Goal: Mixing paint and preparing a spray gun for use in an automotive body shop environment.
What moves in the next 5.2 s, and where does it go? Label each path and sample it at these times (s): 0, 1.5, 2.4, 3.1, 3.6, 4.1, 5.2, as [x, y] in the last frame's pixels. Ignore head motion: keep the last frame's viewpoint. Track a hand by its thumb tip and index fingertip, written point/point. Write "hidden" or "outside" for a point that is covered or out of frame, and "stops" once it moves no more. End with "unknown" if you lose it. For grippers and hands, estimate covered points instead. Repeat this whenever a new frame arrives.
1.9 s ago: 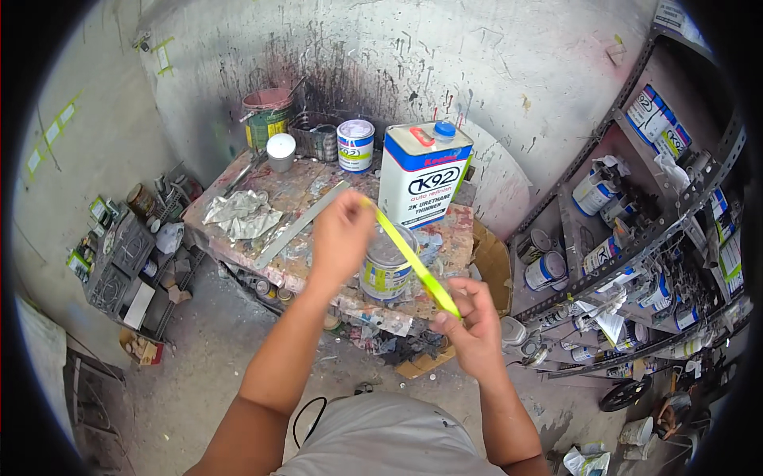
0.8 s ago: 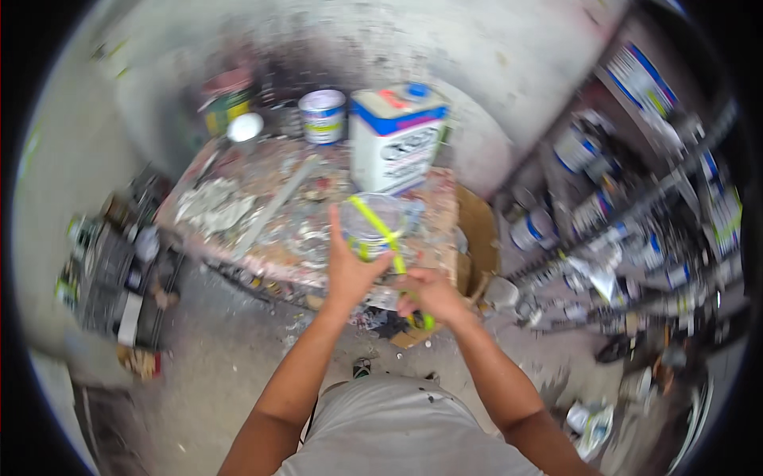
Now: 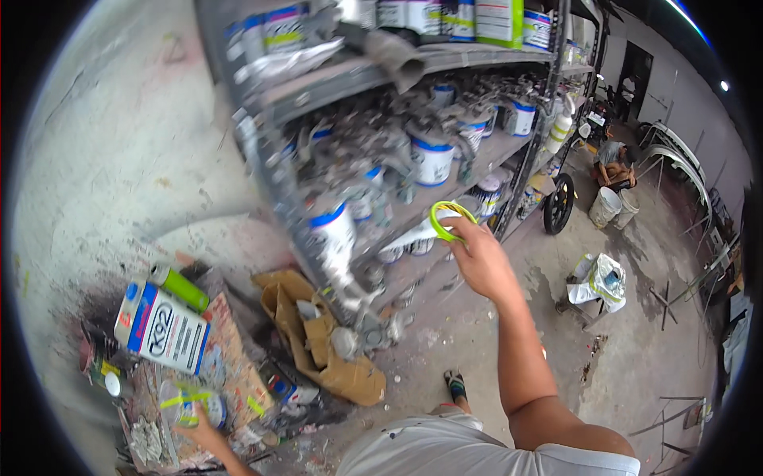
yellow-green masking tape roll: [452, 221] [405, 200] stops
paint can with yellow-green tape: [191, 405] [575, 139] [593, 159] [609, 137] [589, 56] [511, 28] [533, 27]
blue and white can of pale paint: hidden [506, 22] [506, 22] [516, 7] [594, 118] [493, 253] [494, 321]
round paint can lid: hidden hidden hidden hidden [613, 93] [506, 219] [499, 310]
left hand: [193, 405]/[173, 418] [582, 181]/[529, 136] [553, 1]/outside [523, 1]/outside [621, 124]/[604, 70] [536, 252]/[489, 192] [524, 324]/[490, 282]
right hand: [453, 244]/[443, 223] [571, 194]/[572, 131] [592, 188]/[583, 159] [607, 161]/[595, 139] [594, 63]/[598, 48] [513, 24]/[531, 15] [502, 351]/[494, 283]

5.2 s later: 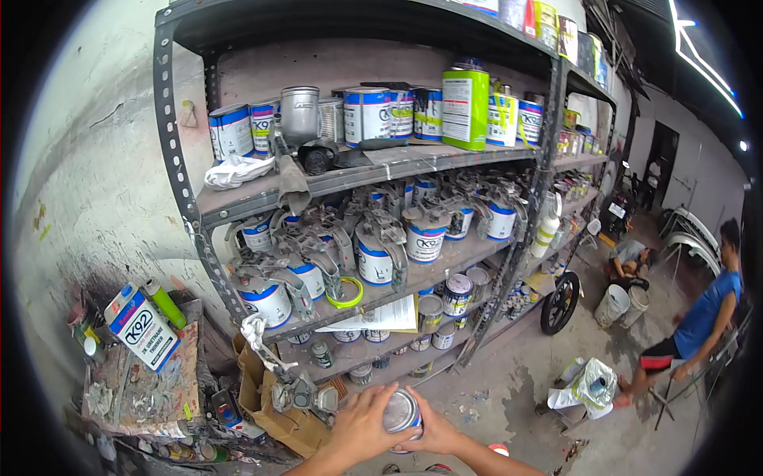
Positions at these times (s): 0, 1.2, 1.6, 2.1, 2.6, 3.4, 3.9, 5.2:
blue and white can of pale paint: [403, 420] outside outside hidden hidden outside [153, 413] [143, 388]
round paint can lid: [398, 412] outside outside hidden hidden outside [129, 427] [134, 406]
left hand: [415, 432]/[392, 385] outside unknown
right hand: [394, 448]/[410, 386] outside unknown

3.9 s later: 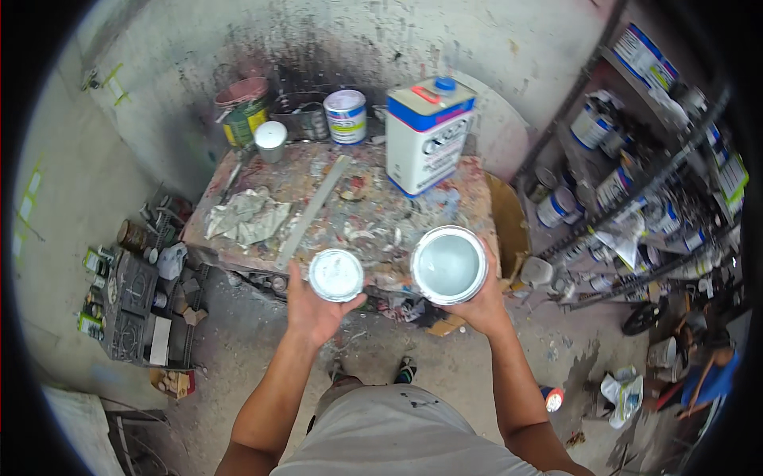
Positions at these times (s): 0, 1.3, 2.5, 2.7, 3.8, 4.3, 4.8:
blue and white can of pale paint: [449, 265] [410, 220] stops
round paint can lid: [336, 275] [352, 240] stops
flat metal mixing stick: [315, 208] [324, 201] [563, 473] [559, 449] hidden hidden hidden
left hand: [289, 259]/[342, 253] [303, 256]/[298, 259] [431, 288]/[441, 268] [506, 388]/[508, 381] [467, 344]/[467, 334] [442, 363]/[442, 363] [450, 355]/[450, 355]
right hand: [435, 304]/[475, 234] [314, 255]/[306, 223] [576, 463]/[572, 453] [564, 438]/[570, 432] [636, 305]/[638, 284] [644, 298]/[642, 283] [707, 254]/[705, 256]

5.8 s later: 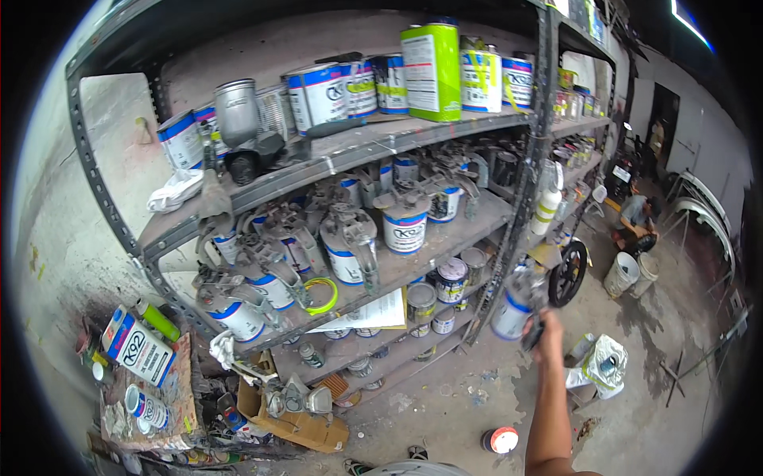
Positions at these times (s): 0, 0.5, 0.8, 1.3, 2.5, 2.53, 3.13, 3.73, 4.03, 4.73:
blue and white can of pale paint: [147, 407] [147, 407] [147, 407] [147, 407] [147, 407] [147, 407] [140, 402] [130, 411] [125, 411] [120, 410]
flat metal mixing stick: hidden hidden outside outside [127, 419] [127, 417] stops
paint can with gray pouring lid: [517, 305] [481, 364] [473, 387] [384, 446] [185, 406] [186, 405] [204, 432] [124, 402] [108, 394] [109, 390]
left hand: outside outside outside outside [131, 426]/[124, 415] [132, 424]/[125, 413] [156, 427]/[147, 389] [158, 436]/[138, 397] stops
right hand: [545, 307]/[534, 316] [523, 349]/[498, 365] [514, 366]/[491, 385] [404, 420]/[397, 439] [184, 417]/[210, 414] [183, 420]/[212, 417] [189, 449]/[217, 451] [124, 459]/[121, 440] [111, 439]/[104, 426] [112, 438]/[105, 430]

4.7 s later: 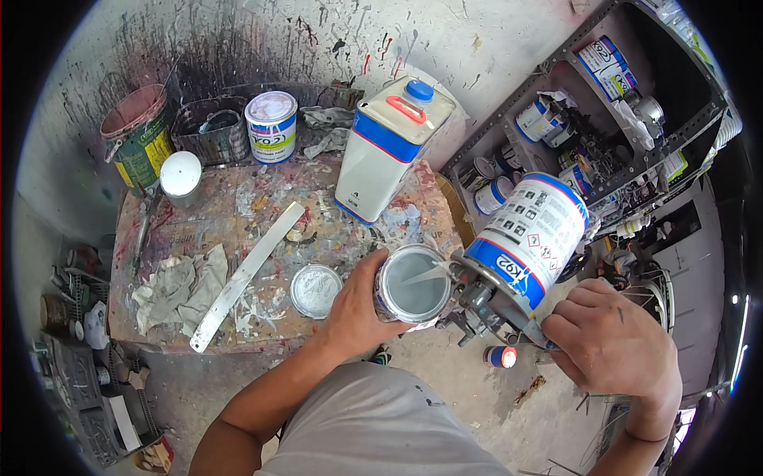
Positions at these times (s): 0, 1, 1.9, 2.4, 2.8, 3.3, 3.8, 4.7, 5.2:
blue and white can of pale paint: [412, 286] [371, 255] [388, 263] [398, 268] stops
paint can with gray pouring lid: [522, 248] [529, 347] [633, 264] [623, 202] stops
paint can with gray pouring lid: [610, 188] [610, 188] [610, 188] [610, 188] [612, 184] [619, 200] [621, 204] [619, 182] [647, 213]
paint can with gray pouring lid: hidden hidden hidden hidden hidden [598, 162] [592, 162] [624, 239] [624, 261]
left hand: [414, 321]/[384, 250] [377, 271]/[325, 246] [575, 290]/[576, 281] [622, 222]/[615, 208] [619, 202]/[610, 203] [621, 220]/[615, 219] [617, 224]/[613, 222] [616, 190]/[609, 189] [629, 265]/[621, 251]
right hand: [556, 350]/[566, 340] [566, 371]/[537, 370] [639, 272]/[637, 273] [628, 202]/[626, 206] [638, 215]/[643, 212] [606, 156]/[603, 149] [598, 158]/[595, 151] [642, 253]/[633, 252] [632, 281]/[618, 282]

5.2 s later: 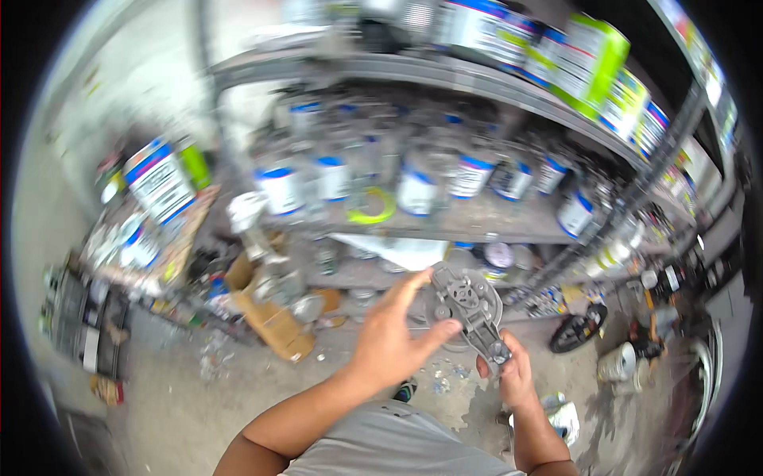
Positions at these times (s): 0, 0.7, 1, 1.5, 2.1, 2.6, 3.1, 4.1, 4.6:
flat metal mixing stick: hidden [119, 241] [119, 241] [119, 241] [119, 241] [119, 241] [119, 241] [130, 245] [73, 210]
paint can with gray pouring lid: [463, 308] [167, 412] [135, 386] [111, 330] [97, 267] [96, 251] [107, 216] [175, 235] [121, 199]
left hand: [446, 314]/[427, 279] [146, 399]/[143, 392] [122, 386]/[119, 382] [98, 327]/[99, 328] [93, 254]/[100, 258] [117, 260]/[122, 265] [119, 262]/[125, 265] [103, 268]/[99, 260] [53, 216]/[51, 217]
right hand: [503, 361]/[483, 357] [180, 412]/[192, 415] [144, 384]/[156, 389] [117, 339]/[128, 339] [87, 271]/[108, 292] [64, 259]/[91, 290] [90, 247]/[97, 236] [171, 231]/[185, 237] [119, 211]/[124, 192]

